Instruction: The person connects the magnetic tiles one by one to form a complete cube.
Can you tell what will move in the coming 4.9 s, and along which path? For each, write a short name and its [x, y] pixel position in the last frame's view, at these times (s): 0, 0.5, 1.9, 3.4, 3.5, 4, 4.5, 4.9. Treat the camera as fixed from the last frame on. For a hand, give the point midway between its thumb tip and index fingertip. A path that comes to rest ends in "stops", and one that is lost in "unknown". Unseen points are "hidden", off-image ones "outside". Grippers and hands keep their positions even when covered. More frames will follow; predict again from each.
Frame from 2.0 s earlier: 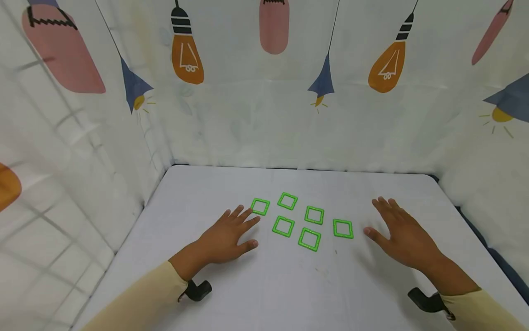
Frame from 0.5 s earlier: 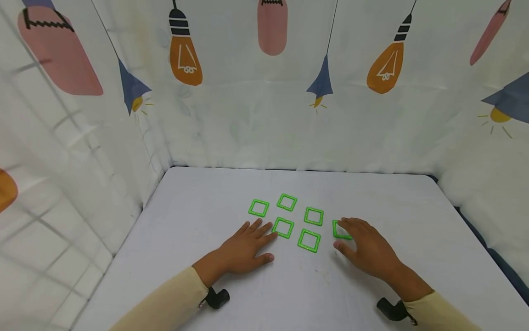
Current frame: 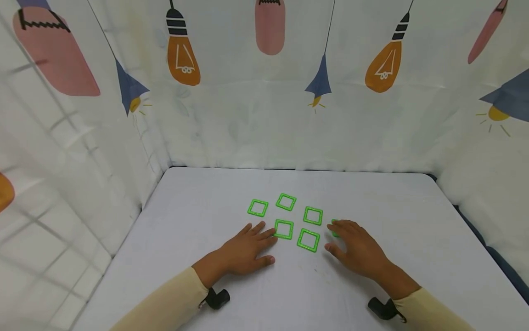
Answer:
green square magnetic tile: [283, 230] [284, 234] [283, 235] [284, 242] stops
green square magnetic tile: [308, 240] [308, 240] [308, 240] [309, 239] [310, 239] [311, 238] [307, 232] [304, 230]
left hand: [268, 251] [266, 256] [268, 237] [268, 245] stops
right hand: [321, 240] [314, 240] [309, 245] [311, 241] [312, 240] [313, 237] [309, 233] [306, 230]

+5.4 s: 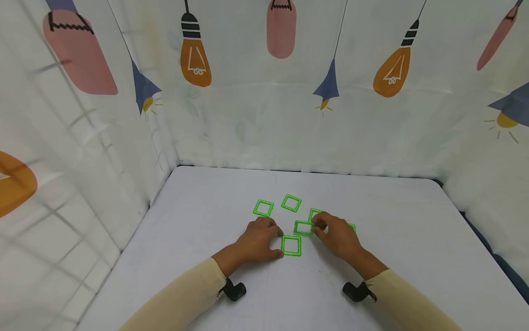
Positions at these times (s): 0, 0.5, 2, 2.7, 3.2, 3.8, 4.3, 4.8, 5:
green square magnetic tile: [304, 228] [299, 228] [294, 230] [293, 230] stops
left hand: [275, 247] [274, 247] [275, 248] [274, 247] [276, 233] [278, 234] [277, 233] [277, 239] [276, 241]
right hand: [306, 230] [300, 229] [294, 232] [293, 232] [294, 232] [293, 234] stops

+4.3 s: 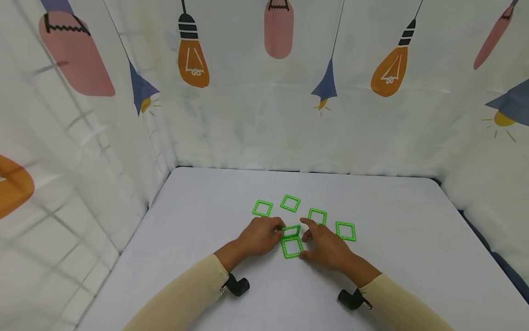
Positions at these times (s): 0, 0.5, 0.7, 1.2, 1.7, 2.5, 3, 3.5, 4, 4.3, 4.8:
left hand: [276, 234] [276, 240] stops
right hand: [293, 240] [295, 238] [295, 237] [295, 237] [295, 238] [294, 238] [311, 232] [337, 228] [347, 230] stops

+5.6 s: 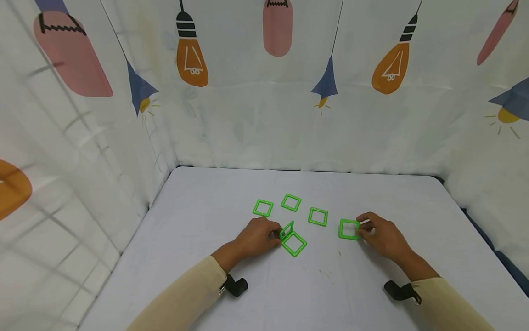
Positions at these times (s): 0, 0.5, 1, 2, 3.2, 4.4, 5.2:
green square magnetic tile: [350, 229] [342, 228] [334, 228] [320, 229] [306, 230] [303, 230] [302, 231]
right hand: [352, 228] [346, 229] [336, 231] [320, 232] [308, 234] [302, 237] [300, 239]

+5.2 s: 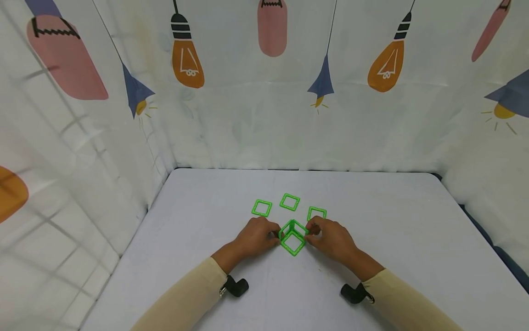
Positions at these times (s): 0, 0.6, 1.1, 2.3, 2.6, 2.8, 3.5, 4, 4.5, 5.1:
green square magnetic tile: [286, 230] [286, 233] [286, 236] [285, 238] stops
right hand: [299, 238] [298, 238] [297, 239] [296, 239] [297, 237] [297, 237] [308, 223] [318, 215] stops

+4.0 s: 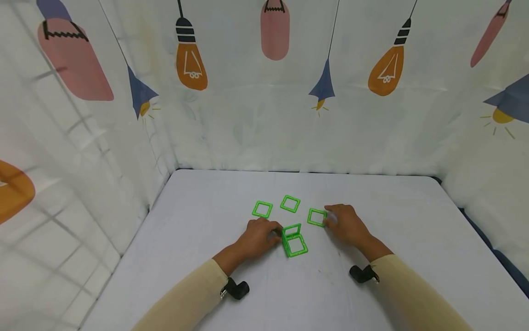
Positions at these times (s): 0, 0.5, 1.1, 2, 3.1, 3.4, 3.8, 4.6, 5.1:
green square magnetic tile: [317, 217] [317, 218] [318, 218] [317, 226] [310, 234] [309, 234] stops
right hand: [318, 216] [317, 218] [318, 218] [318, 228] [310, 241] [309, 242] [308, 243] [304, 245] [303, 244]

